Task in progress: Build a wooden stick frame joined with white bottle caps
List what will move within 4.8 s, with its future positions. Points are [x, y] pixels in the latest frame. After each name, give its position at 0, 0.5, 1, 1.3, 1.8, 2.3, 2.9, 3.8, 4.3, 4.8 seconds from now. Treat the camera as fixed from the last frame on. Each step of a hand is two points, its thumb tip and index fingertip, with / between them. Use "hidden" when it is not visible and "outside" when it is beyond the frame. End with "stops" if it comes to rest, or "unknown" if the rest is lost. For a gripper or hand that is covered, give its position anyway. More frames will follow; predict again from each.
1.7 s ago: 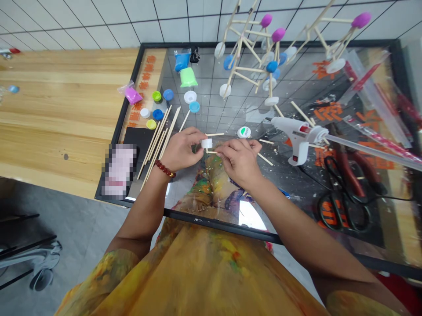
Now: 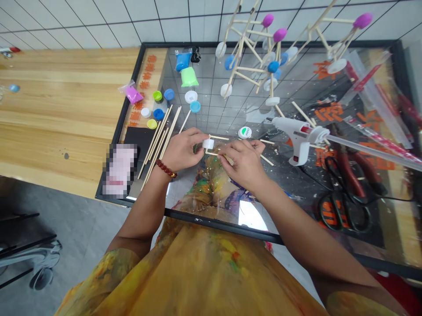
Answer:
short wooden stick: [228, 151] [228, 151] [228, 151] [228, 151] [228, 151] [228, 151] [228, 151] [228, 151] [233, 144] [259, 152]
left hand: [200, 148]/[211, 140] [201, 147]/[211, 140] [200, 147]/[208, 142] [199, 148]/[208, 142] [199, 148]/[208, 141] [199, 148]/[207, 141] [199, 148]/[209, 139] [192, 128]/[198, 126] [188, 122]/[192, 116] [204, 121]/[207, 123]
right hand: [220, 155]/[218, 158] [220, 154]/[219, 159] [222, 153]/[219, 156] [222, 153]/[217, 155] [221, 153]/[217, 157] [221, 153]/[217, 157] [219, 154]/[215, 154] [242, 147]/[234, 148] [245, 147]/[241, 150] [263, 162]/[264, 161]

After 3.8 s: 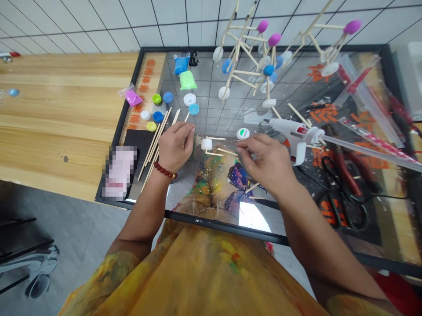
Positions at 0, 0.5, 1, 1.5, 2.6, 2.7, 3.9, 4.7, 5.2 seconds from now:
short wooden stick: [227, 152] [231, 145] [257, 154] [299, 151] [244, 159] [243, 160] [230, 170] hidden hidden
left hand: [191, 130]/[197, 128] [187, 123]/[190, 118] [203, 123]/[205, 125] [160, 112]/[165, 104] unknown
right hand: [241, 148]/[233, 149] [243, 148]/[240, 150] [261, 163]/[262, 162] [298, 163]/[287, 157] [254, 165]/[244, 161] [253, 165]/[243, 161] [243, 176]/[233, 175] [247, 187]/[237, 186] [240, 189]/[239, 191]

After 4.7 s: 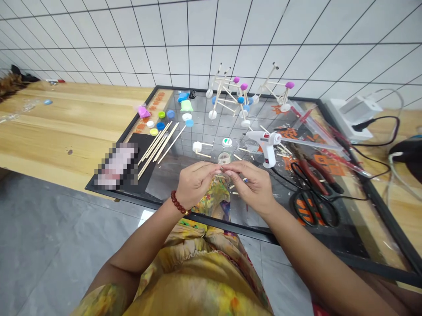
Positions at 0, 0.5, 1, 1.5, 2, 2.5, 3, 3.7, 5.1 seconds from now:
left hand: [216, 170]/[224, 171] [216, 173]/[224, 170] [217, 176]/[223, 175] [220, 177]/[224, 178] [221, 180]/[227, 186] [217, 178]/[226, 181] [217, 179]/[224, 177] [173, 162]/[176, 160] [192, 149]/[200, 144]
right hand: [227, 172]/[219, 171] [222, 177]/[221, 177] [221, 180]/[223, 183] [222, 180]/[222, 182] [222, 184]/[225, 187] [221, 183]/[223, 186] [231, 178]/[231, 185] [243, 228]/[241, 219] [210, 155]/[208, 157]

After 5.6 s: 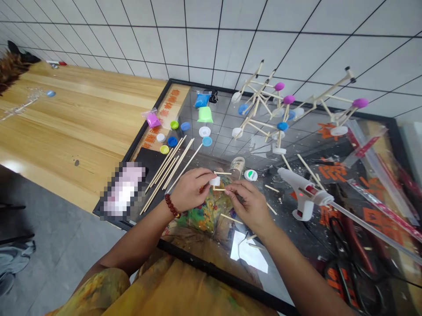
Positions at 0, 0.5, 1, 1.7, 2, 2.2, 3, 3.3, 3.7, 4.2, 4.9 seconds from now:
white bottle cap with U-shaped stick frame: [218, 181] [217, 182] [218, 182] [218, 182] [217, 180] [217, 180] [216, 179] [218, 178] [213, 177] [204, 172] [205, 173]
left hand: [208, 183]/[217, 179] [208, 183]/[217, 179] [207, 184]/[217, 180] [207, 183]/[218, 179] [201, 182]/[217, 176] [197, 179]/[213, 172] [205, 179]/[215, 171] [208, 183]/[218, 174] [203, 178]/[212, 174] [192, 173]/[204, 168] [191, 174]/[205, 167]
right hand: [228, 190]/[223, 190] [227, 191]/[222, 191] [226, 193]/[222, 188] [265, 204]/[262, 201] [287, 216]/[286, 214] [291, 225]/[290, 222] [227, 190]/[222, 189] [230, 189]/[224, 188] [223, 187]/[218, 188] [211, 180]/[208, 181] [218, 181]/[215, 179]

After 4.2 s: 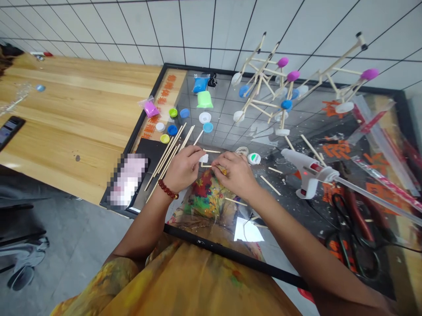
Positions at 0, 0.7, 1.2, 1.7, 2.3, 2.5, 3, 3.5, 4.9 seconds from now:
white bottle cap with U-shaped stick frame: [206, 158] [208, 159] [208, 159] [209, 159] [214, 164] [216, 166] [217, 163] [217, 167] [221, 172]
left hand: [195, 160]/[207, 155] [193, 162]/[208, 153] [194, 162]/[209, 150] [199, 162]/[212, 154] [213, 162]/[218, 153] [215, 163]/[220, 155] [215, 168]/[218, 160] [205, 172]/[221, 169] [210, 173]/[224, 173]
right hand: [214, 166]/[211, 167] [221, 166]/[219, 164] [240, 179]/[235, 179] [220, 167]/[215, 167] [227, 167]/[226, 166] [231, 167]/[228, 168] [235, 171]/[230, 171] [231, 178]/[226, 179] [230, 179]/[226, 183]

